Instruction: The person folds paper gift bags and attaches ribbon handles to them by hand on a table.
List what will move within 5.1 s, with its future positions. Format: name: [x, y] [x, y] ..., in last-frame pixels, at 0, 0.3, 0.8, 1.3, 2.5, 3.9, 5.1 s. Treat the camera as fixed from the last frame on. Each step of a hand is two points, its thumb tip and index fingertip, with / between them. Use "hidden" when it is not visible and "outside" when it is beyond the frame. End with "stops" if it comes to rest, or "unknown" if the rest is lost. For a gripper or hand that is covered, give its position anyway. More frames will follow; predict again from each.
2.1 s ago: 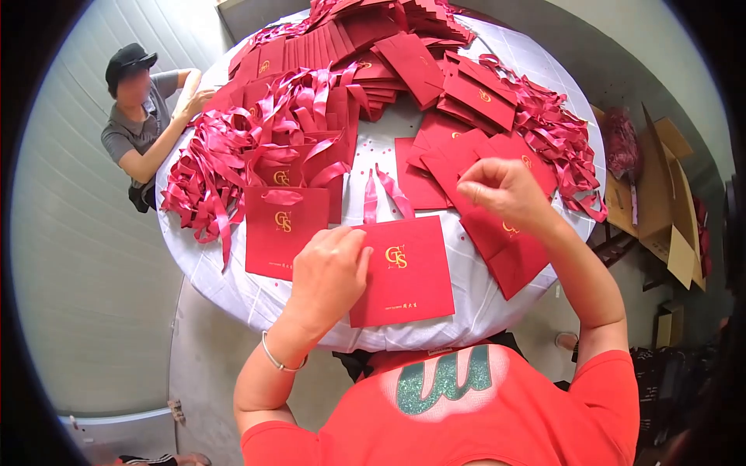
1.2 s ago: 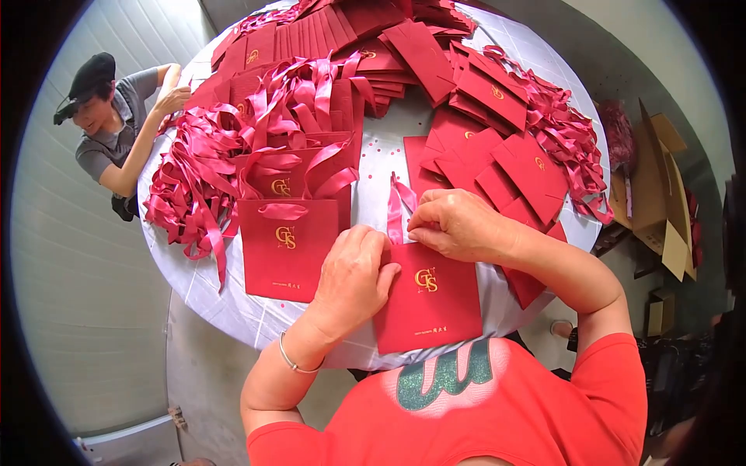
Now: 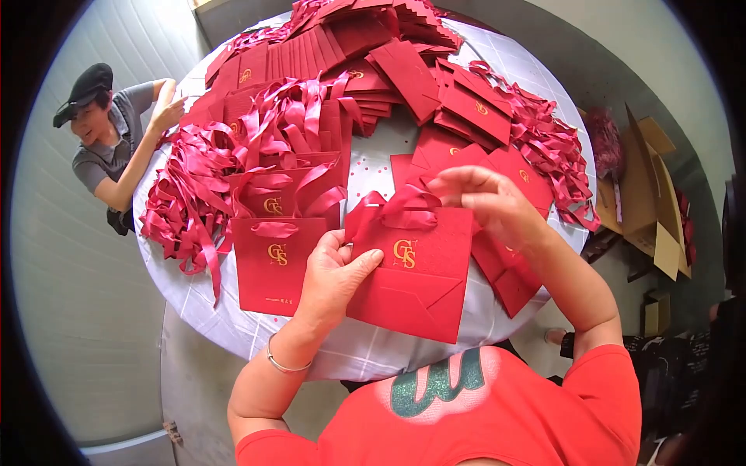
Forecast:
red paper gift bag with gold logo: [410, 271] [414, 273] [412, 278] [410, 285] [413, 284] [407, 286] [414, 282]
pink satin ribbon: [403, 214] [408, 223] [397, 224] [377, 224] [416, 246] [404, 241] [407, 213]
left hand: [377, 251]/[365, 229] [389, 259]/[368, 237] [394, 262]/[374, 231] [392, 241]/[384, 223] [385, 248]/[376, 226] [373, 253]/[361, 223] [368, 257]/[367, 235]
right hand: [461, 201]/[445, 178] [443, 245]/[441, 238] [410, 235]/[416, 228] [406, 241]/[417, 238] [441, 228]/[440, 237] [443, 231]/[431, 235] [444, 262]/[445, 240]

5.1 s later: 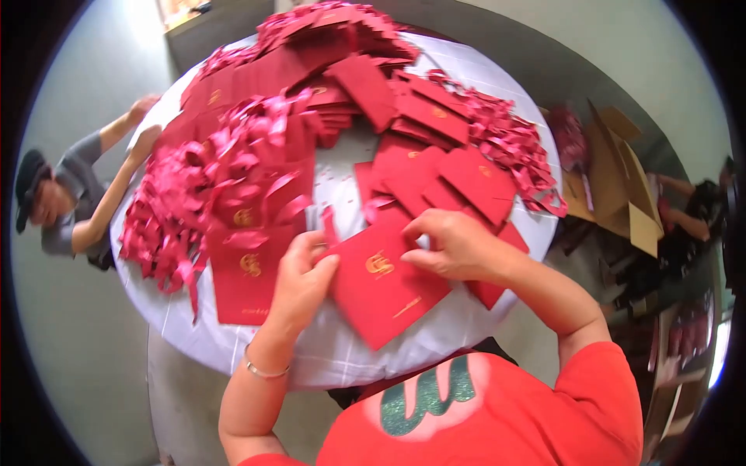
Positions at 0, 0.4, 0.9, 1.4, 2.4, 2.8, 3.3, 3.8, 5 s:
pink satin ribbon: [371, 211] [387, 207] [387, 207] hidden hidden hidden hidden hidden hidden
pink satin ribbon: hidden hidden hidden hidden [304, 302] [251, 314] [259, 297] [270, 301] [447, 321]
left hand: [337, 257]/[334, 237] [343, 260]/[330, 238] [340, 260]/[336, 252] [379, 293]/[363, 287] [221, 362]/[239, 342] [173, 369]/[181, 350] [172, 356]/[173, 343] [161, 367]/[166, 355] [340, 342]/[334, 331]
right hand: [412, 255]/[411, 234] [500, 189]/[502, 181] [504, 137]/[510, 138] [461, 99]/[452, 94] [413, 257]/[388, 251] [388, 244]/[404, 256] [391, 215]/[379, 221] [297, 258]/[272, 278] [303, 206]/[292, 199]

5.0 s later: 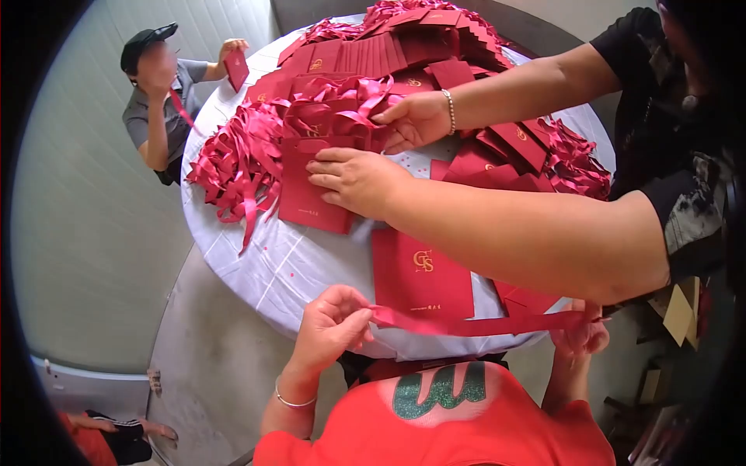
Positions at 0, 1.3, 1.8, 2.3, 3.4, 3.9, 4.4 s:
red paper gift bag with gold logo: [422, 277] [426, 296] [428, 294] [426, 295] [434, 298] [441, 302] [431, 304]
pink satin ribbon: [466, 327] [518, 319] [518, 314] [512, 315] [519, 302] [524, 284] [485, 293]
left hand: [365, 311]/[364, 300] [435, 264]/[441, 256] [438, 261]/[442, 257] [437, 260]/[442, 251] [449, 260]/[443, 246] [450, 268]/[449, 257] [447, 263]/[435, 255]
right hand: [375, 182]/[366, 173] [460, 262]/[459, 252] [465, 257]/[464, 248] [456, 262]/[456, 256] [461, 243]/[464, 240] [449, 257]/[467, 262] [450, 212]/[451, 220]

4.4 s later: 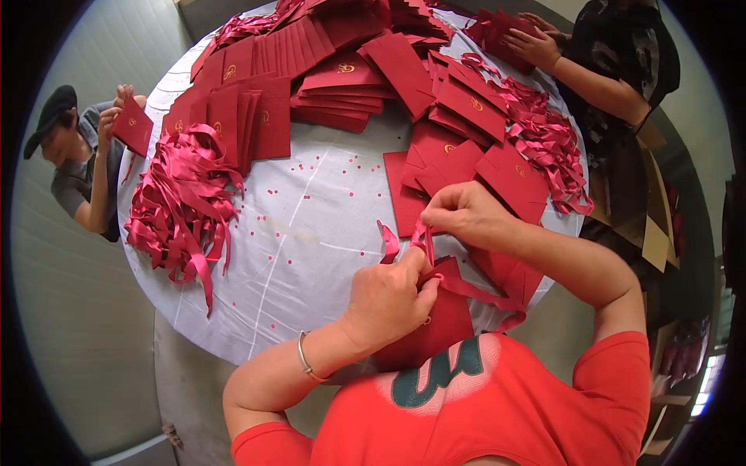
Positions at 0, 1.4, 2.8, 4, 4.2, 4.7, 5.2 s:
red paper gift bag with gold logo: [429, 322] [418, 317] [415, 320] [415, 322] stops
pink satin ribbon: [416, 236] [369, 240] [373, 237] [394, 226] [394, 224] [398, 235] [399, 234]
pink satin ribbon: [480, 295] [449, 284] [446, 291] [465, 273] [455, 296] [441, 287] [438, 285]
left hand: [436, 278]/[421, 273] [420, 277]/[407, 267] [414, 272]/[407, 263] [414, 270]/[415, 264] [405, 266]/[405, 251] [389, 275]/[393, 263] [364, 294]/[381, 287]
right hand: [424, 217]/[425, 223] [363, 198]/[368, 204] [457, 306]/[461, 285] [520, 296]/[500, 275] [479, 274]/[487, 274] [423, 270]/[421, 263] [423, 266]/[422, 257]

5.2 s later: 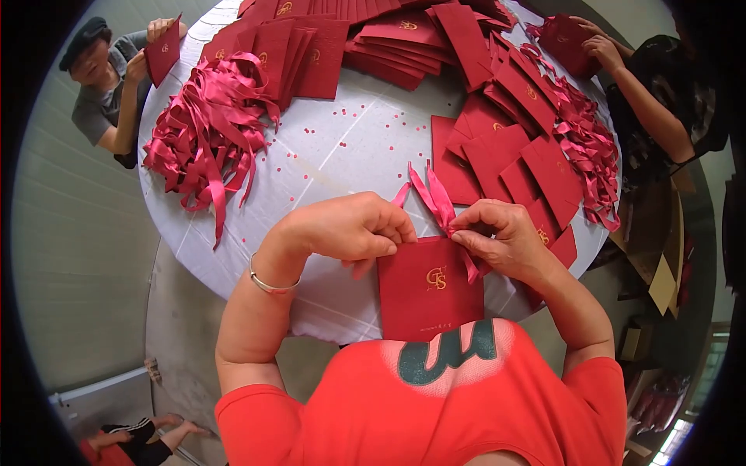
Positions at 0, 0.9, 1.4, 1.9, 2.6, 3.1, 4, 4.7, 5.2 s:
red paper gift bag with gold logo: [431, 289] [424, 292] [420, 291] [420, 297] [431, 289] [441, 291] [447, 292] [443, 287] [445, 286]
pink satin ribbon: [466, 259] [427, 252] [421, 251] [411, 193] [447, 247] [453, 266] [442, 274] [471, 251] [454, 278]
left hand: [390, 251]/[408, 247] [394, 247]/[406, 254] [383, 246]/[402, 256] [386, 245]/[402, 257] [398, 257]/[407, 248] [411, 266]/[414, 244] [400, 258]/[403, 257] [403, 258]/[402, 254] [409, 260]/[406, 255]
right hand: [455, 235]/[456, 226] [428, 263]/[428, 257] [418, 261]/[426, 259] [415, 256]/[418, 253] [451, 221]/[438, 204] [436, 236]/[435, 235] [476, 274]/[466, 267] [482, 249]/[469, 231] [458, 217]/[444, 209]

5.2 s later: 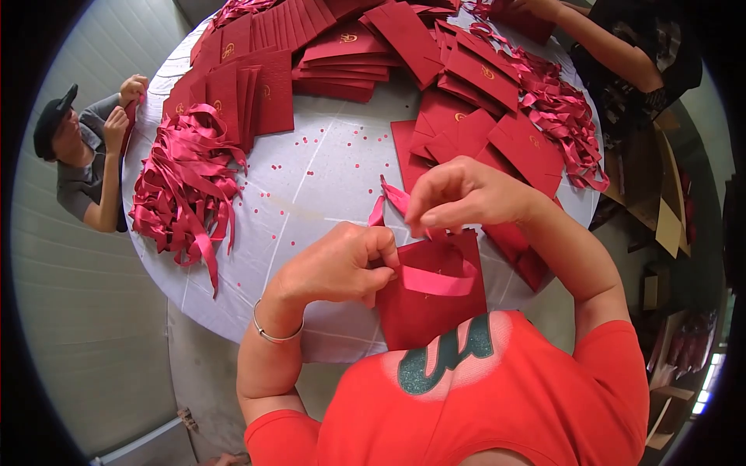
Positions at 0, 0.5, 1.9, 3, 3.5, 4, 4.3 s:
red paper gift bag with gold logo: [431, 292] [435, 291] [430, 293] [417, 293] [410, 296] [408, 293] [407, 290]
pink satin ribbon: [397, 199] hidden [420, 207] [411, 203] [398, 191] [393, 185] [394, 186]
pink satin ribbon: [438, 283] [446, 300] [424, 255] [408, 256] [382, 254] [374, 242] [376, 245]
left hand: [390, 274]/[386, 270] [395, 278]/[397, 277] [402, 240]/[375, 257] [353, 177]/[366, 185] [348, 175]/[364, 180] [349, 176]/[363, 180] [335, 173]/[351, 173]
right hand: [425, 224]/[412, 219] [401, 259]/[384, 250] [450, 231]/[461, 226] [441, 240]/[438, 217] [400, 267]/[391, 255] [389, 255]/[387, 245] [389, 252]/[395, 246]

